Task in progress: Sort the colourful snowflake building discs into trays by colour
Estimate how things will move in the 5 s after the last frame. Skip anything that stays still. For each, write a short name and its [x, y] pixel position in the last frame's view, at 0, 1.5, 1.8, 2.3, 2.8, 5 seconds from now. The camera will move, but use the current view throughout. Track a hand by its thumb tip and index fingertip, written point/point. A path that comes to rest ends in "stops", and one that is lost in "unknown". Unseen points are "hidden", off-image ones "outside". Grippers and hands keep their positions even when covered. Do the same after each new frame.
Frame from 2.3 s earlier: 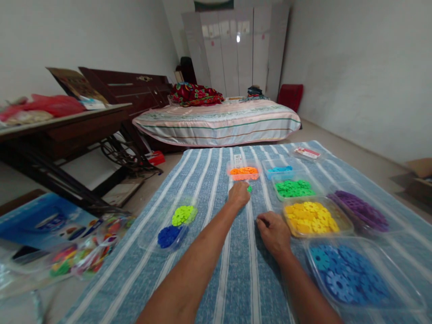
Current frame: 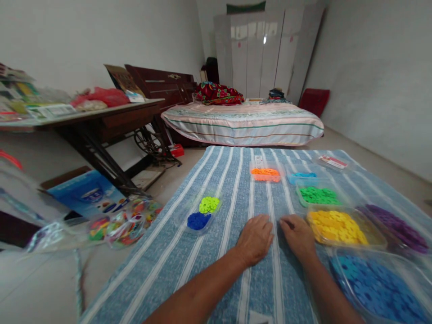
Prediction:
clear tray for dark blue and lime discs: [202, 212] [202, 212] [202, 212] [202, 212] [202, 212] [180, 190]
right hand: [282, 221]/[279, 222] [267, 224]/[270, 213] unknown

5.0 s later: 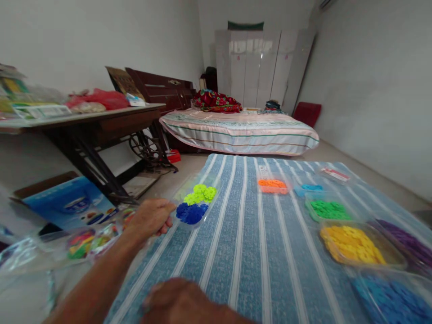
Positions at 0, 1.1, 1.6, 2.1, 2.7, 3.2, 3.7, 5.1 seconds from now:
clear tray for dark blue and lime discs: [194, 202] [228, 204] [228, 204] [228, 204] [228, 204] [228, 204] [228, 204] [281, 245]
left hand: [176, 207]/[173, 218] [218, 204]/[215, 207] [217, 211]/[214, 208] [216, 212]/[214, 211] [210, 210]/[212, 214] [209, 210]/[210, 214] [213, 208]/[212, 215] [258, 229]/[259, 235]

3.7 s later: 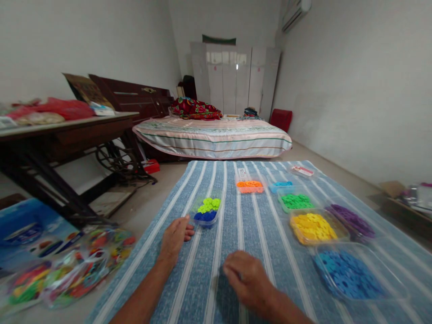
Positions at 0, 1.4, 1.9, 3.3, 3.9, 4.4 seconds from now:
clear tray for dark blue and lime discs: [206, 211] [256, 240] [250, 249] [259, 199] stops
left hand: [191, 215]/[191, 223] [236, 230]/[237, 235] [235, 226]/[233, 236] [244, 185]/[236, 180] [249, 188]/[243, 181] unknown
right hand: [224, 274]/[221, 279] [273, 247]/[273, 226] [267, 264]/[265, 266] [269, 220]/[262, 213] [270, 256]/[263, 252] [269, 255]/[263, 253]

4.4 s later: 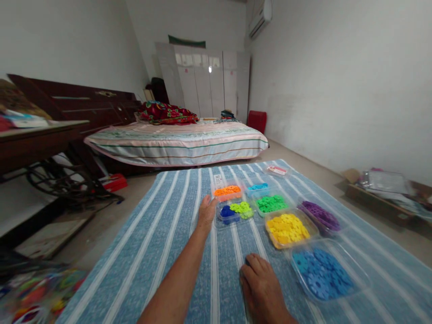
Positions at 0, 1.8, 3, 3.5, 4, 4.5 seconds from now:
clear tray for dark blue and lime discs: [236, 212] [236, 212] [236, 212] [236, 212] [234, 216] [189, 269]
right hand: [247, 276]/[240, 275] outside outside/[238, 323] [248, 257]/[241, 248] [243, 221]/[243, 223] [206, 267]/[210, 275]

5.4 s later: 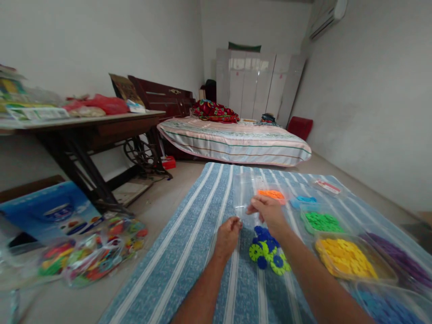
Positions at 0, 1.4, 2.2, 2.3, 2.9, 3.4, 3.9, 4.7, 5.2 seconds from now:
clear tray for dark blue and lime discs: [247, 194] [212, 204] stops
clear tray for orange discs: [272, 194] [245, 234] [262, 186] [254, 186] [252, 192] stops
clear tray for green discs: [322, 221] [322, 221] [322, 221] [322, 221] [328, 219] [298, 213] [259, 257] [292, 206] [318, 211]
left hand: [241, 222]/[242, 221] [228, 211]/[239, 217] [249, 223]/[250, 221] [251, 226]/[249, 221] [253, 228]/[251, 223] [251, 224]/[251, 222] [231, 211]/[249, 220] [241, 214]/[252, 222] [242, 216]/[252, 223]
right hand: [250, 200]/[248, 205] [260, 234]/[263, 242] [265, 192]/[262, 197] [259, 193]/[256, 195] [302, 212]/[305, 212] [297, 219]/[297, 222] [277, 249]/[282, 259] [315, 196]/[319, 212] [306, 212]/[309, 216]

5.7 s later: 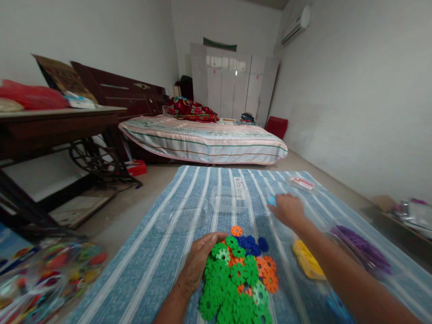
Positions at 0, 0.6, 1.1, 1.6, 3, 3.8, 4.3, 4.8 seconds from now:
clear tray for light blue discs: [277, 200] [250, 213] [227, 274] [245, 215] [280, 200] [280, 200] [280, 200] hidden
clear tray for yellow discs: [315, 257] [315, 257] [315, 257] [315, 257] [327, 254] outside [228, 282] [242, 265]
left hand: [219, 237]/[228, 237] [216, 234]/[227, 236] [208, 231]/[228, 237] [209, 231]/[226, 237] [224, 236]/[229, 237] [222, 240]/[231, 242] [214, 236]/[230, 242] [225, 241]/[230, 240]
right hand: [270, 206]/[278, 204] [261, 220]/[265, 227] [257, 249]/[261, 260] [274, 207]/[270, 216] [294, 266]/[302, 261] outside [250, 229]/[256, 238] [280, 221]/[285, 230]

